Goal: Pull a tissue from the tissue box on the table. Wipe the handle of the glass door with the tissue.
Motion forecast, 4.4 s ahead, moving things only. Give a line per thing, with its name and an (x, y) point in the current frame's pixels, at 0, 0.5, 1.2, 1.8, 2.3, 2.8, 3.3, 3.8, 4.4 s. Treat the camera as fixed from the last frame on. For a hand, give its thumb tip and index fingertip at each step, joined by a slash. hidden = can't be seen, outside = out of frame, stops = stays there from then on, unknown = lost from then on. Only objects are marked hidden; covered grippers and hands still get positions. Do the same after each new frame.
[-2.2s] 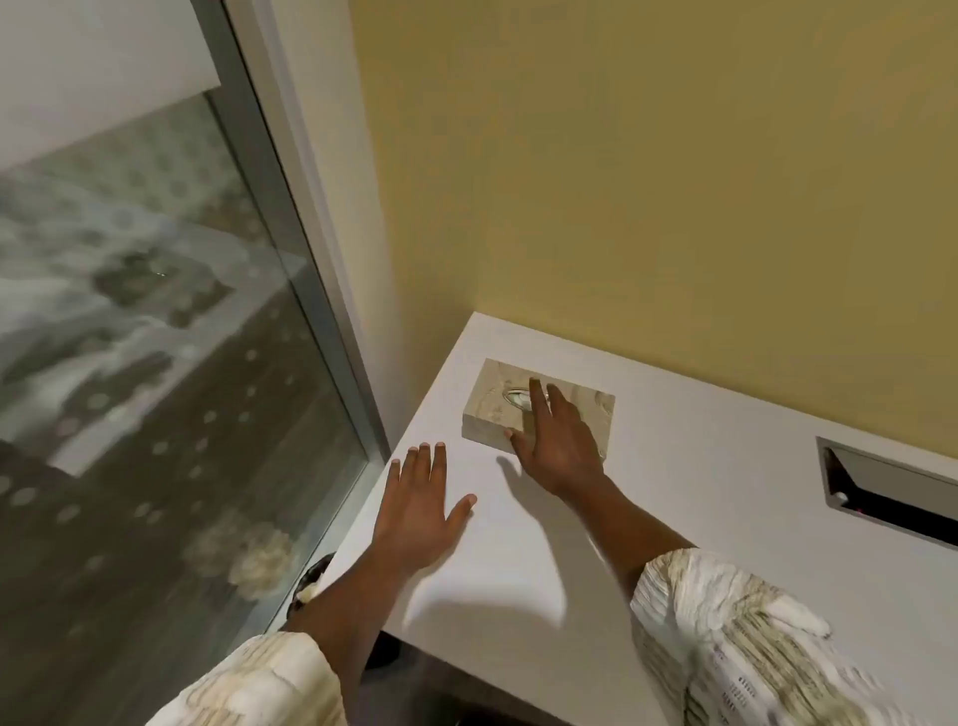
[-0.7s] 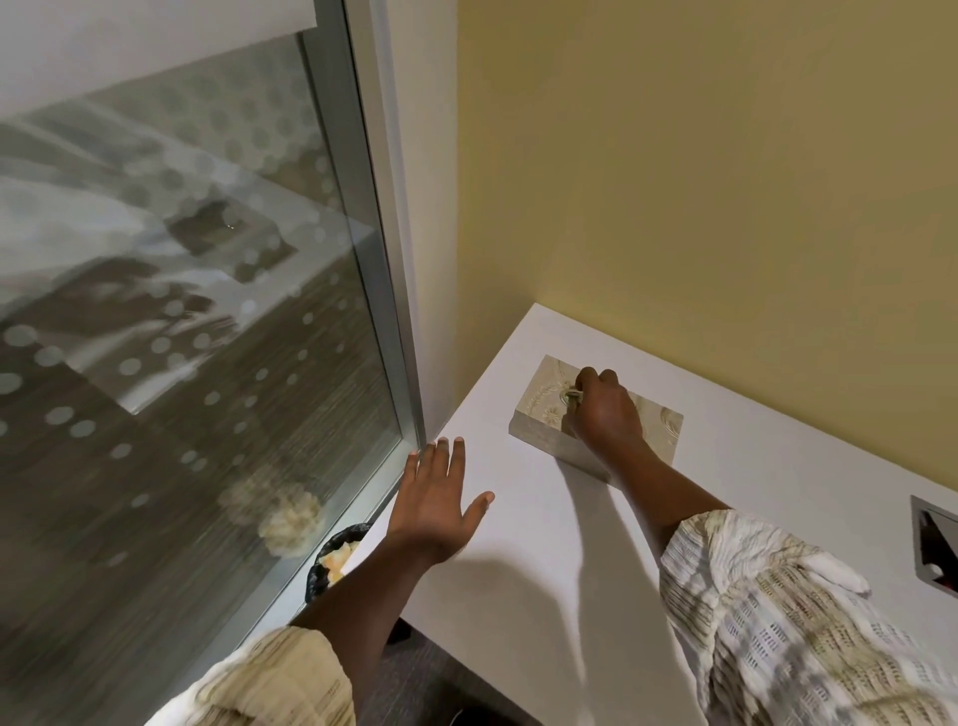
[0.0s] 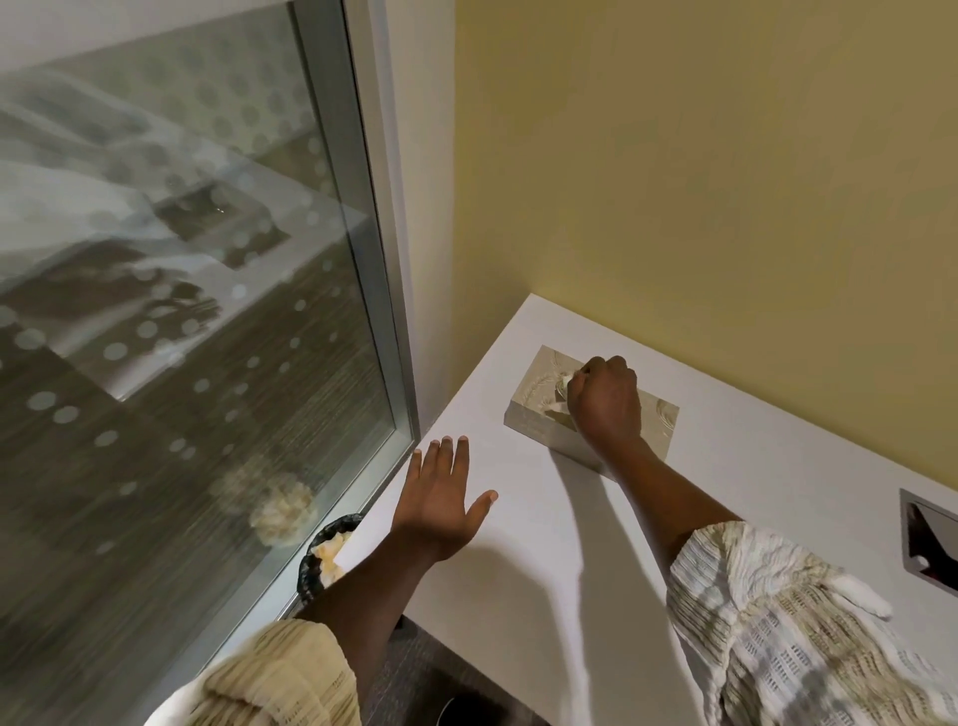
white paper tissue: (564, 389) (402, 413) outside hidden hidden hidden hidden hidden hidden
left hand: (489, 485)/(461, 434) (376, 447)/(344, 411) outside unknown
right hand: (587, 374)/(590, 380) (404, 378)/(418, 390) outside unknown

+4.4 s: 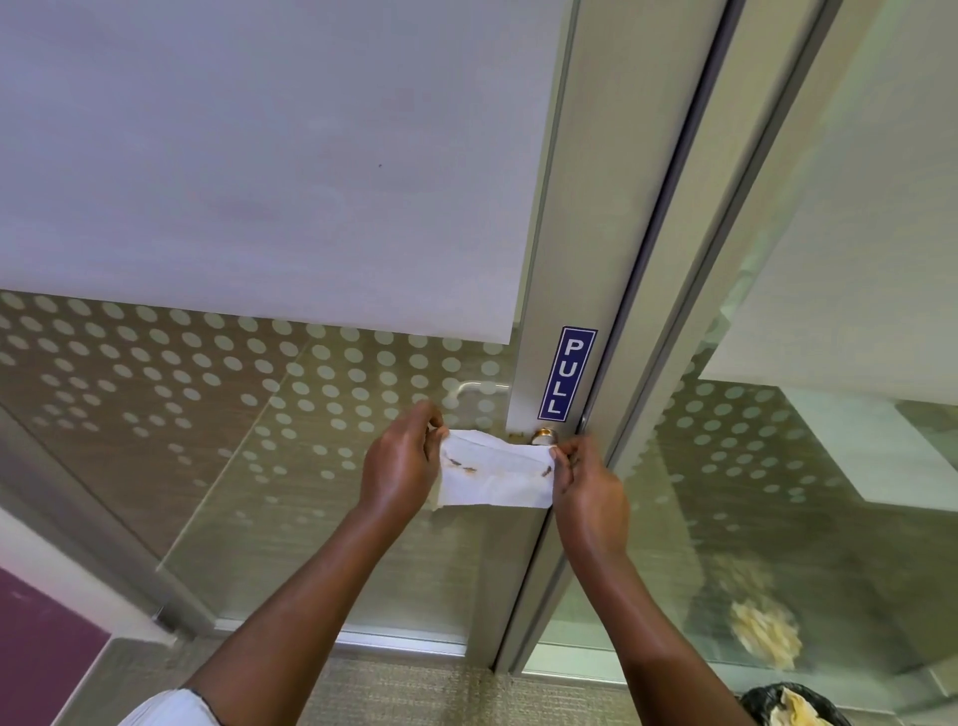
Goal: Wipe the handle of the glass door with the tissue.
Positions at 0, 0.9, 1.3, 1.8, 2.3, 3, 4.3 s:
white paper tissue: (495, 470) (478, 472) (471, 470) (482, 473) (450, 469) (440, 474) (487, 482)
left hand: (435, 428)/(434, 430) (451, 472)/(457, 457) (455, 358)/(484, 309) (463, 318)/(502, 267) (472, 329)/(503, 269) (481, 342)/(506, 271) (477, 341)/(506, 271)
right hand: (558, 449)/(567, 452) (499, 461)/(489, 443) (483, 484)/(482, 464) (429, 448)/(454, 460) (438, 466)/(464, 480) (443, 459)/(470, 486) (498, 498)/(537, 448)

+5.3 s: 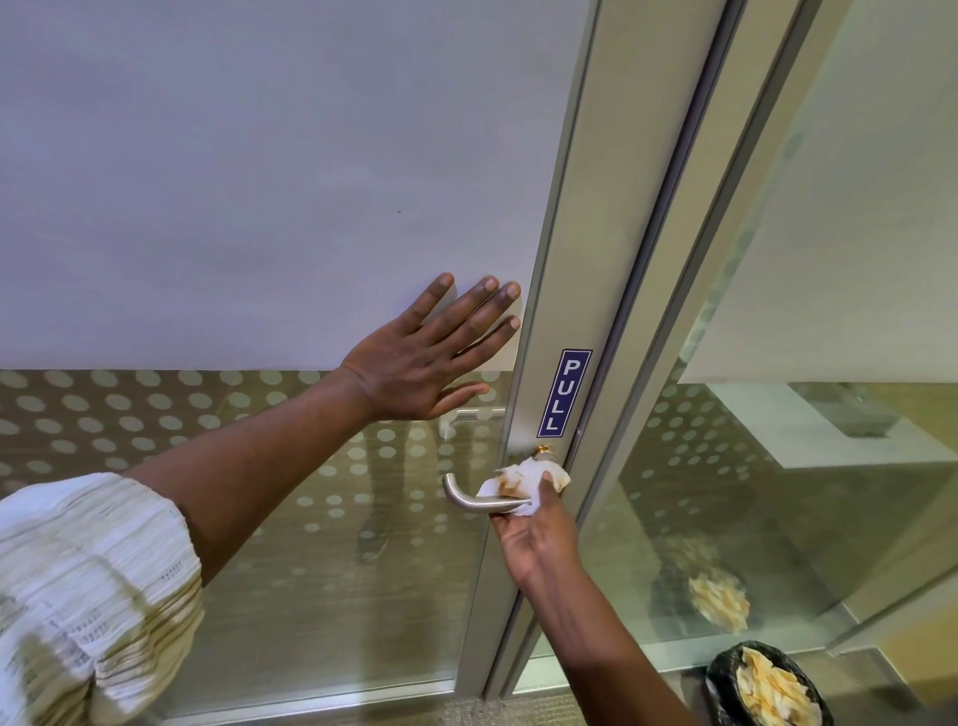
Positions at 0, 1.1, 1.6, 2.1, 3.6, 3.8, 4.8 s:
white paper tissue: (522, 484) (471, 493) (530, 489) (539, 472) (529, 459) (539, 463) (507, 459)
right hand: (539, 471)/(518, 467) (460, 487)/(449, 489) (535, 470)/(528, 475) (539, 479)/(551, 478) (561, 486)/(544, 443) (543, 500)/(526, 459) (462, 507)/(478, 462)

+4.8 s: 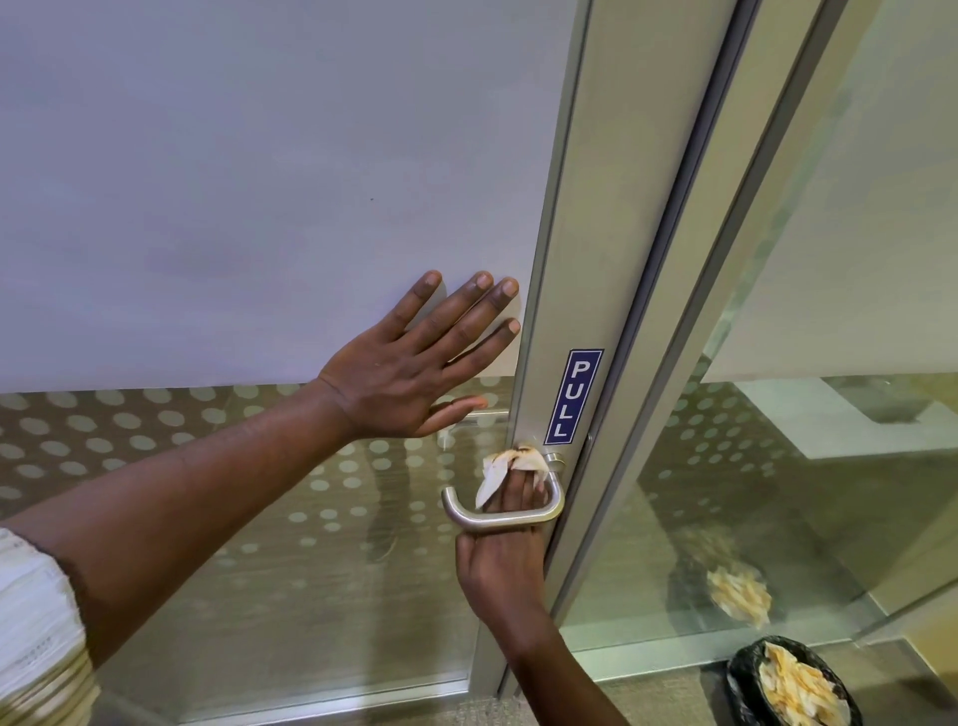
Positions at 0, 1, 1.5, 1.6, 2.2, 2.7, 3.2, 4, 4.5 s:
white paper tissue: (512, 469) (512, 468) (542, 505) (567, 520) (566, 479) (560, 504) (549, 506) (448, 508) (510, 536)
right hand: (465, 522)/(481, 472) (462, 509)/(516, 453) (535, 557)/(533, 513) (571, 537)/(561, 507) (556, 482)/(545, 476) (557, 491)/(544, 489) (560, 494)/(552, 481) (457, 507)/(448, 490) (523, 528)/(511, 518)

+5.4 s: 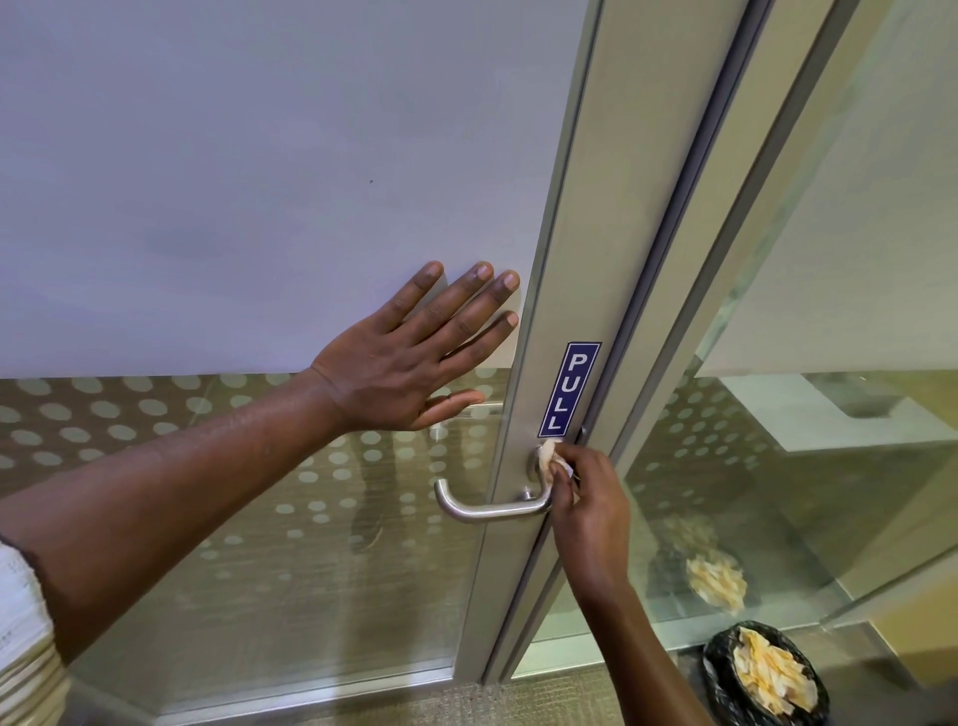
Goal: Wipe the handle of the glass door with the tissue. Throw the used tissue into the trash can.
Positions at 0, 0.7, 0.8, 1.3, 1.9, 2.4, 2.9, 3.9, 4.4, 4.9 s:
white paper tissue: (552, 461) (538, 470) (540, 468) (543, 485) (536, 451) (542, 504) (583, 531) (818, 547) (885, 532) (935, 576)
left hand: (482, 376)/(505, 291) (481, 374)/(505, 291) (482, 375)/(506, 292) (480, 375)/(504, 292) (483, 376)/(506, 293) (483, 376)/(505, 293) (498, 420)/(521, 341) (763, 544)/(747, 471) (843, 550)/(820, 495) (883, 589)/(867, 543)
right hand: (557, 468)/(552, 447) (533, 489)/(521, 467) (535, 485)/(518, 462) (561, 488)/(562, 476) (542, 457)/(539, 446) (561, 496)/(541, 495) (604, 525)/(590, 519) (834, 541)/(829, 535) (897, 536)/(896, 531) (945, 577)/(944, 574)

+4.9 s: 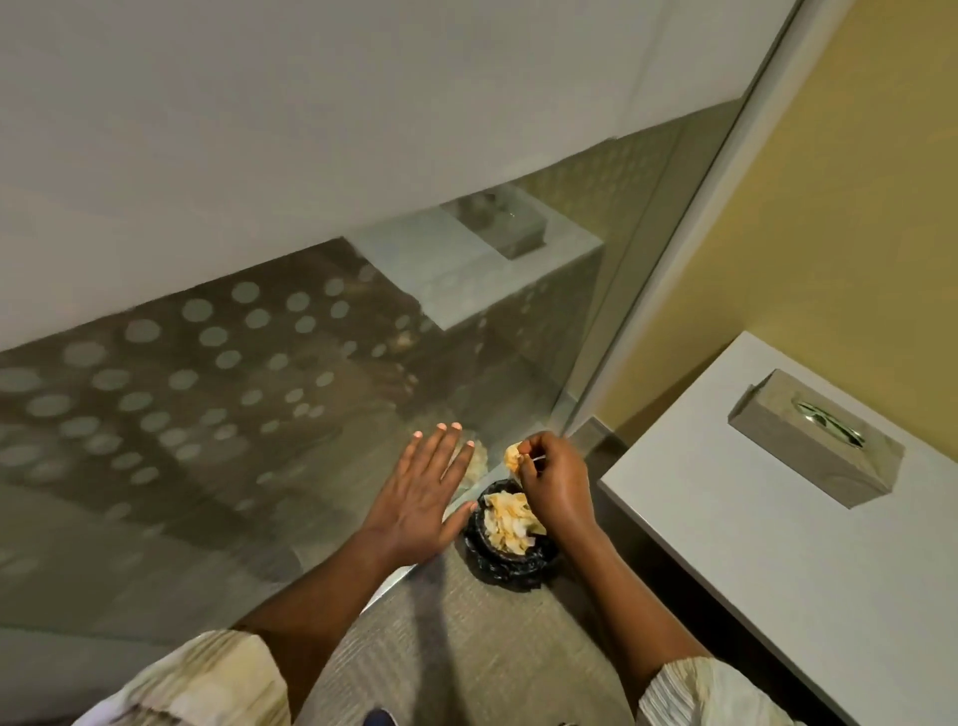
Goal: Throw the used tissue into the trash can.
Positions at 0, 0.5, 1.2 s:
white paper tissue: (515, 458) (543, 499) (521, 532)
left hand: (472, 500)/(463, 444) (515, 536)/(499, 505) (499, 557)/(487, 530)
right hand: (524, 454)/(521, 453) (543, 500)/(542, 496) (519, 533)/(521, 530)

